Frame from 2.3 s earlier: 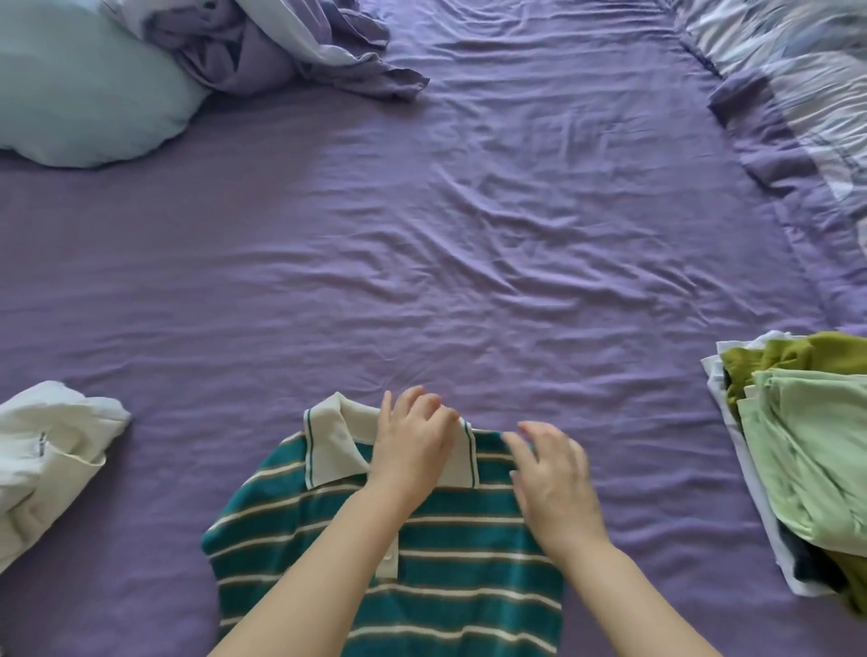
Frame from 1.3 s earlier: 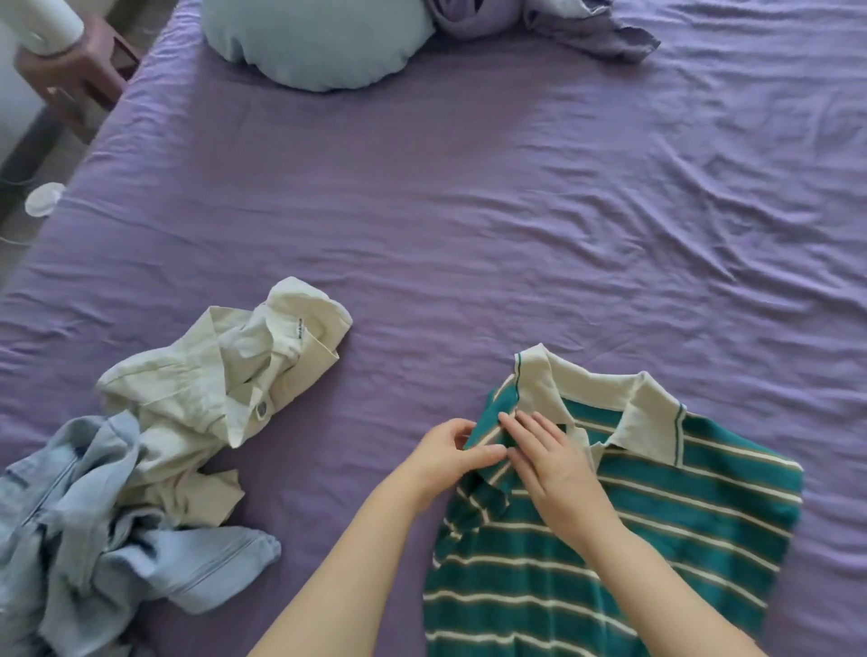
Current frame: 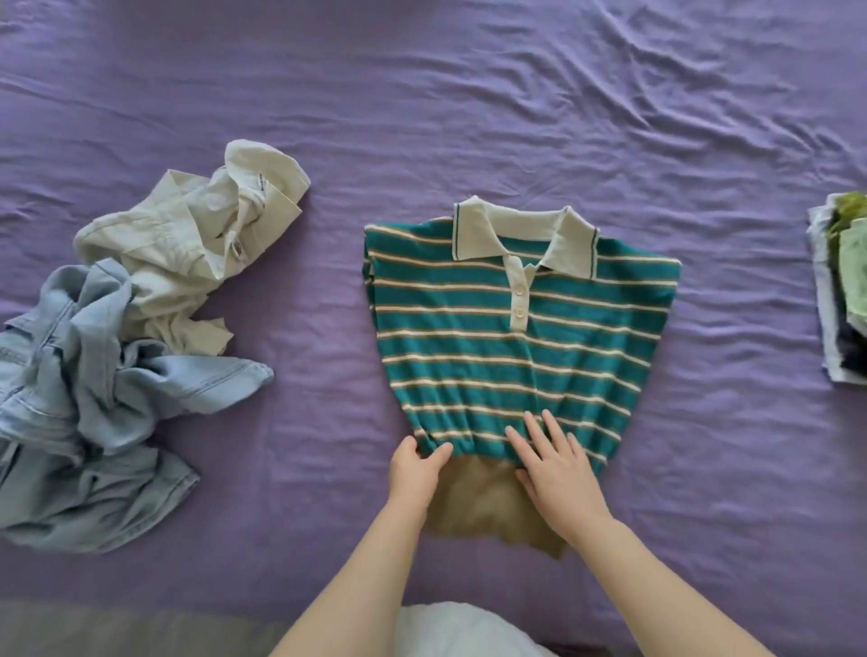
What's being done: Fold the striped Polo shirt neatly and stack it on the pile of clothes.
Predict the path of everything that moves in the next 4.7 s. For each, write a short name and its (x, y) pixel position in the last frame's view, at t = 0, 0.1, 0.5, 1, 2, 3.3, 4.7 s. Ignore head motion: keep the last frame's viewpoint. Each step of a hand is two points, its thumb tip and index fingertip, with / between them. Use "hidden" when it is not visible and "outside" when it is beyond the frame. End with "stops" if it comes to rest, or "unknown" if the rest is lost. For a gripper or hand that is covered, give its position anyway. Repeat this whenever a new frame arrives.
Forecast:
green striped polo shirt: (508, 359) (513, 365) (536, 395) (548, 391) (547, 296) (514, 275) (656, 279)
left hand: (449, 445)/(436, 451) (454, 464)/(445, 468) (436, 498)/(442, 494) (445, 461)/(448, 451) (429, 296)/(426, 300) (378, 318)/(366, 314) (599, 283)/(592, 286)
right hand: (517, 467)/(508, 423) (535, 482)/(532, 432) (557, 496)/(580, 458) (555, 551)/(543, 533) (608, 317)/(599, 314) (498, 364)/(497, 341) (646, 307)/(692, 274)

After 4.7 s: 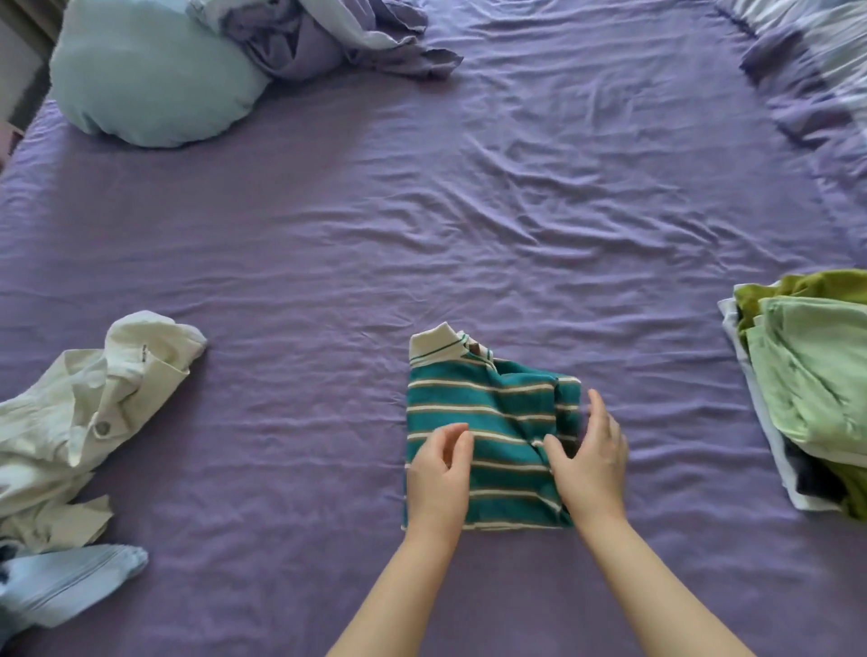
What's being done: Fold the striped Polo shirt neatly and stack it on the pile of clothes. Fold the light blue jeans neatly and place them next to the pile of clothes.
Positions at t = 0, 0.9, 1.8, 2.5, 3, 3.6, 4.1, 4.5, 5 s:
green striped polo shirt: (490, 440) (631, 391) outside outside outside stops
left hand: (471, 427)/(471, 427) (543, 340)/(554, 341) outside outside/(856, 356) (561, 596)/(529, 568) outside outside outside outside
right hand: (546, 439)/(592, 395) (719, 342)/(697, 340) outside outside (653, 576)/(644, 519) outside outside outside outside

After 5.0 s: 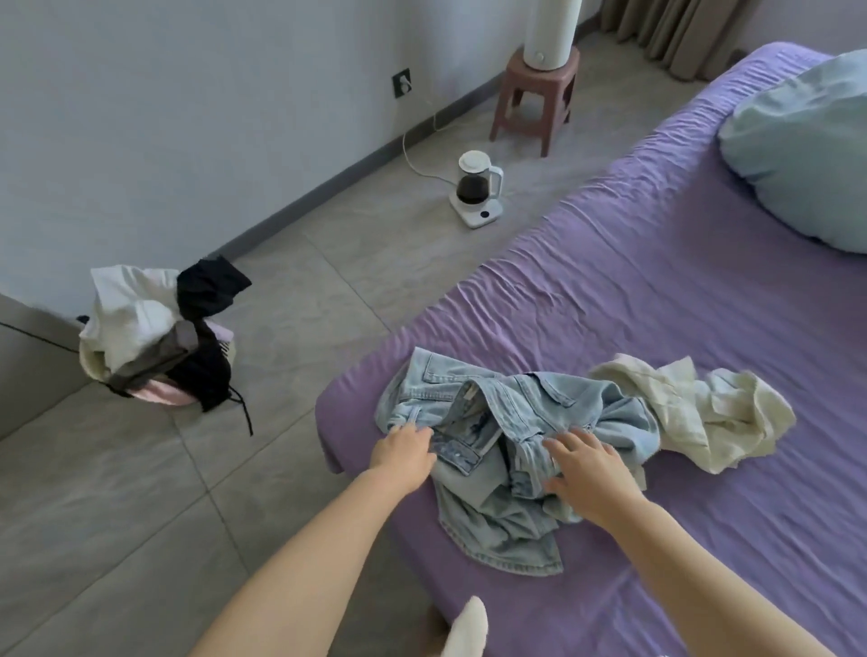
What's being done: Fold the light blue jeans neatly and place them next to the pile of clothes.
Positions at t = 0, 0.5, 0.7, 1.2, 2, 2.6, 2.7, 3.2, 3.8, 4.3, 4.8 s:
light blue jeans: (512, 447) (507, 443) (516, 433) (560, 435) outside hidden hidden hidden outside outside outside
left hand: (434, 447)/(428, 428) (418, 433)/(423, 406) (418, 400)/(415, 396) (470, 280)/(452, 273) unknown
right hand: (543, 471)/(539, 429) (526, 447)/(520, 419) (531, 398)/(546, 399) (719, 296)/(735, 315) unknown

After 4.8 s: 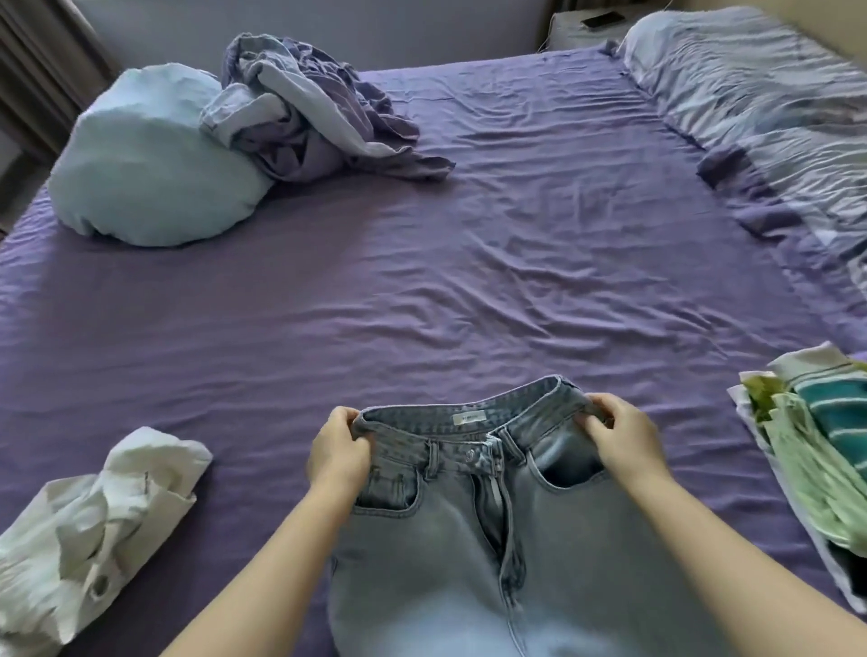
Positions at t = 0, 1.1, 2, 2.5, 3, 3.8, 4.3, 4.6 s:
light blue jeans: (512, 549) (513, 566) (522, 576) (525, 572) (519, 561) (518, 549) stops
left hand: (365, 431)/(363, 420) (477, 495)/(482, 489) (500, 519)/(502, 511) (481, 446)/(477, 443) (477, 441)/(458, 442) (479, 430)/(460, 446) (495, 419)/(470, 444) (489, 427)/(477, 440)
right hand: (582, 416)/(577, 400) (512, 513)/(503, 479) (502, 546)/(536, 491) (508, 548)/(527, 515) (486, 491)/(498, 466) (492, 445)/(484, 431) (487, 442)/(490, 432) (491, 441)/(492, 427)

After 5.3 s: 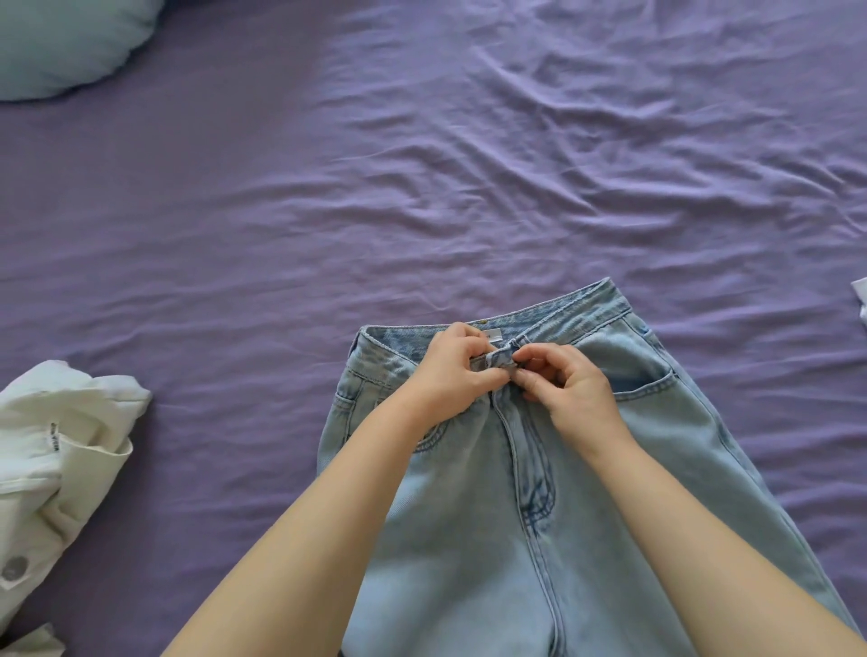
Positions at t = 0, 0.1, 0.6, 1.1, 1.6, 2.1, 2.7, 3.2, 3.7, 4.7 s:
light blue jeans: (545, 504) (543, 504) (543, 503) (543, 500) (542, 496) (533, 516) (530, 558) (537, 535) hidden hidden
left hand: (508, 368)/(495, 358) (503, 370)/(494, 352) (499, 368)/(483, 354) (496, 376)/(472, 365) (477, 336)/(439, 343) (368, 419)/(306, 384) (363, 447)/(350, 438) (396, 341)/(389, 362) unknown
right hand: (512, 373)/(512, 356) (510, 372)/(510, 357) (499, 362)/(506, 357) (490, 356)/(502, 355) (470, 449)/(480, 393) (445, 448)/(463, 382) (544, 465)/(545, 413) (614, 354)/(634, 343) unknown

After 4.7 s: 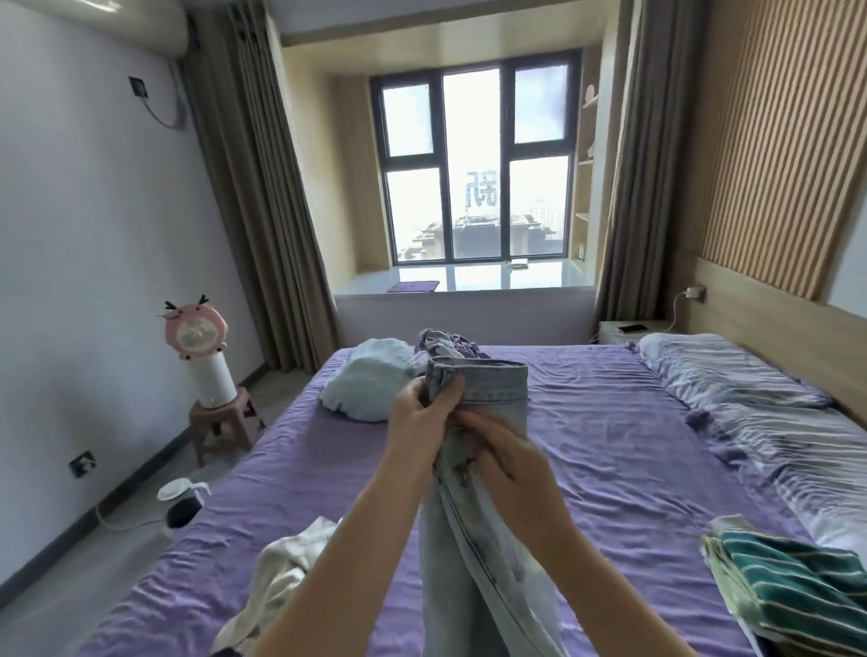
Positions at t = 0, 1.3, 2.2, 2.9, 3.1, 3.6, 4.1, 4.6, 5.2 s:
light blue jeans: (485, 522) (382, 561) (506, 614) outside outside outside outside outside outside
left hand: (470, 377)/(463, 382) (429, 363)/(382, 348) (345, 442)/(304, 466) outside outside (273, 648)/outside outside outside outside
right hand: (481, 446)/(460, 407) (444, 511)/(447, 487) (529, 553)/(533, 542) outside outside (415, 655)/(406, 639) outside/(473, 648) outside outside

